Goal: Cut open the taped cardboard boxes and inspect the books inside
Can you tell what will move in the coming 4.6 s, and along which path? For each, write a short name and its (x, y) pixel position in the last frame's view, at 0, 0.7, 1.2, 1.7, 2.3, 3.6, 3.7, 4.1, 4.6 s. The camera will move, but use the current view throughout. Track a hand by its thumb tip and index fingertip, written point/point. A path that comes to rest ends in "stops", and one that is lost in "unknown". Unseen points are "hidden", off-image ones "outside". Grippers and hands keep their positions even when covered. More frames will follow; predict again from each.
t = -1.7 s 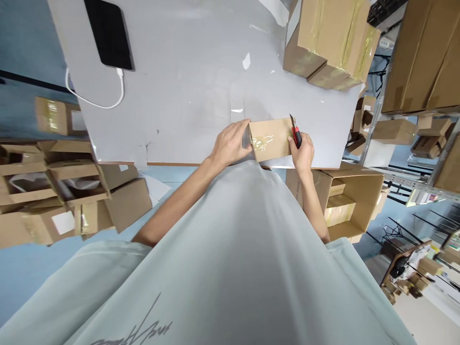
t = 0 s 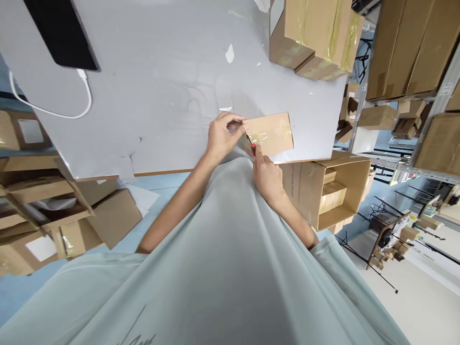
red and black utility knife: (252, 148) (252, 153) (254, 163) (287, 164) (293, 145) (293, 145) (293, 148) (295, 143) (290, 142)
left hand: (246, 127)/(246, 122) (248, 130)/(246, 125) (247, 130)/(244, 128) (248, 125)/(242, 121) (284, 141)/(283, 136) stops
right hand: (259, 163)/(257, 145) (261, 168)/(257, 152) (265, 176)/(258, 160) (288, 169)/(285, 156) (295, 153)/(294, 136) (293, 162)/(295, 140) (294, 164)/(295, 143) (294, 158)/(299, 140) (289, 159)/(291, 137)

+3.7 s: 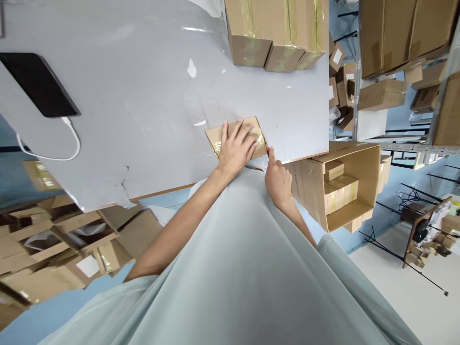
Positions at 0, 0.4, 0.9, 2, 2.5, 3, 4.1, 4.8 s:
small taped cardboard box: (236, 141) (235, 141) (234, 142) (211, 152) (222, 142) (218, 142) (227, 144) (218, 146)
red and black utility knife: (268, 150) (267, 146) (264, 145) (249, 134) (257, 129) (212, 149) (273, 140) (259, 140)
left hand: (260, 144)/(260, 140) (259, 145)/(259, 140) (258, 145)/(258, 143) (171, 163)/(172, 149) (188, 149)/(188, 135) (197, 154)/(195, 139) (201, 155)/(198, 141) (183, 152)/(177, 142)
right hand: (272, 168)/(270, 145) (268, 162)/(271, 141) (266, 163)/(264, 139) (243, 140)/(247, 145) (251, 137)/(250, 128) (212, 154)/(213, 148) (278, 142)/(280, 142) (255, 138)/(254, 144)

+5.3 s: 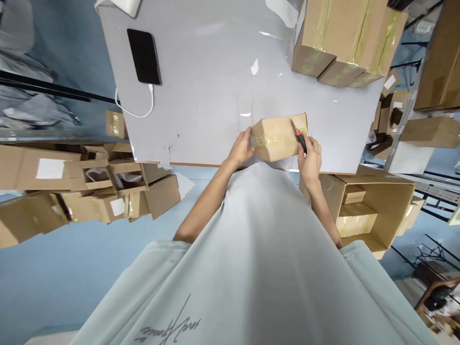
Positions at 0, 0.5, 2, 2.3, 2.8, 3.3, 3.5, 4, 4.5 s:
small taped cardboard box: (279, 137) (270, 140) (268, 141) (268, 141) (270, 143) (270, 140) (270, 140) (267, 138) (266, 138)
red and black utility knife: (300, 139) (280, 141) (251, 155) (248, 158) (244, 158) (253, 177) (280, 169) (300, 158) (295, 147)
left hand: (258, 146)/(252, 126) (250, 145)/(249, 121) (248, 128)/(251, 121) (253, 130)/(254, 125) (251, 129)/(257, 127) (248, 123)/(254, 122) (248, 126)/(254, 122) (285, 148)/(288, 145) (285, 151)/(287, 144)
right hand: (301, 145)/(301, 131) (286, 153)/(287, 137) (253, 163)/(259, 145) (250, 163)/(256, 147) (248, 167)/(256, 154) (256, 183)/(258, 166) (279, 175)/(284, 159) (297, 163)/(299, 148) (294, 161)/(295, 141)

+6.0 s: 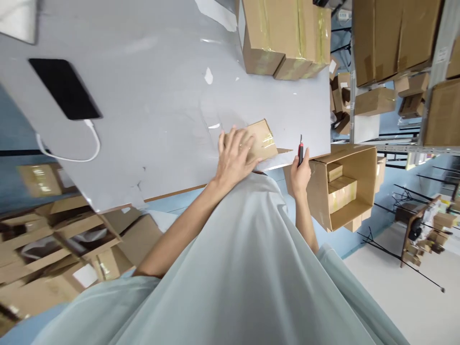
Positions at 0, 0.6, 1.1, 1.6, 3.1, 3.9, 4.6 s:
small taped cardboard box: (252, 144) (245, 145) (226, 151) (221, 155) (243, 147) (242, 142) (238, 142)
red and black utility knife: (300, 151) (289, 143) stops
left hand: (261, 160)/(253, 137) (243, 155)/(224, 145) (210, 160)/(195, 153) unknown
right hand: (297, 158)/(305, 148) (287, 153)/(290, 143) unknown

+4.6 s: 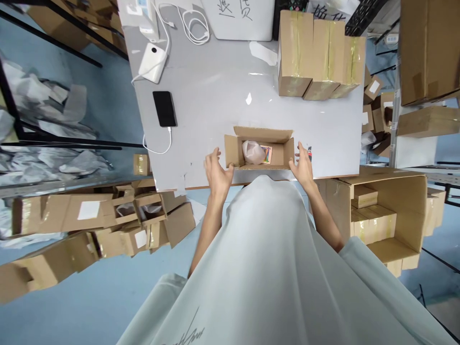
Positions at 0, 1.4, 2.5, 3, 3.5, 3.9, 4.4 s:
small peach-colored book: (264, 154) (272, 156) (237, 131) (218, 145) (177, 146) (177, 169) (181, 172)
left hand: (231, 164)/(221, 147) (266, 160)/(267, 157) (231, 142)/(238, 140) (231, 155)/(231, 151) (240, 174)/(238, 161) (225, 176)/(229, 166) (201, 166)/(218, 166)
right hand: (291, 159)/(298, 138) (289, 163)/(288, 151) (270, 152)/(272, 140) (260, 157)/(263, 142) (226, 166)/(241, 143) (229, 172)/(235, 154) (250, 165)/(242, 161)

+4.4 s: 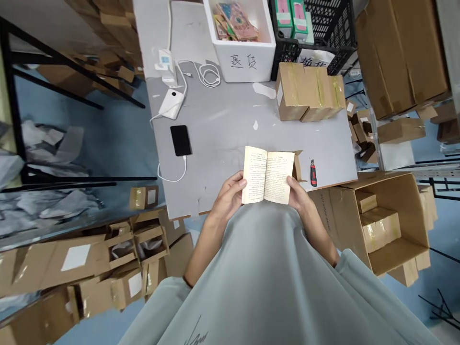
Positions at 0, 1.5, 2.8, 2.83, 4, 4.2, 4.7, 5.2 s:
small peach-colored book: (267, 176) (302, 173) (295, 163) (295, 161) (259, 161) (249, 153) (253, 158) (266, 160)
left hand: (248, 179)/(254, 180) (297, 181)/(287, 176) (297, 177)/(289, 181) (295, 176)/(288, 180) (250, 168)/(250, 173) (246, 165)/(245, 170) (262, 177)/(261, 173) (241, 175)/(246, 174)
right hand: (282, 175)/(269, 174) (317, 170)/(291, 164) (310, 161)/(301, 155) (311, 160)/(304, 153) (272, 161)/(272, 155) (267, 162)/(268, 156) (263, 162)/(261, 159) (278, 160)/(275, 156)

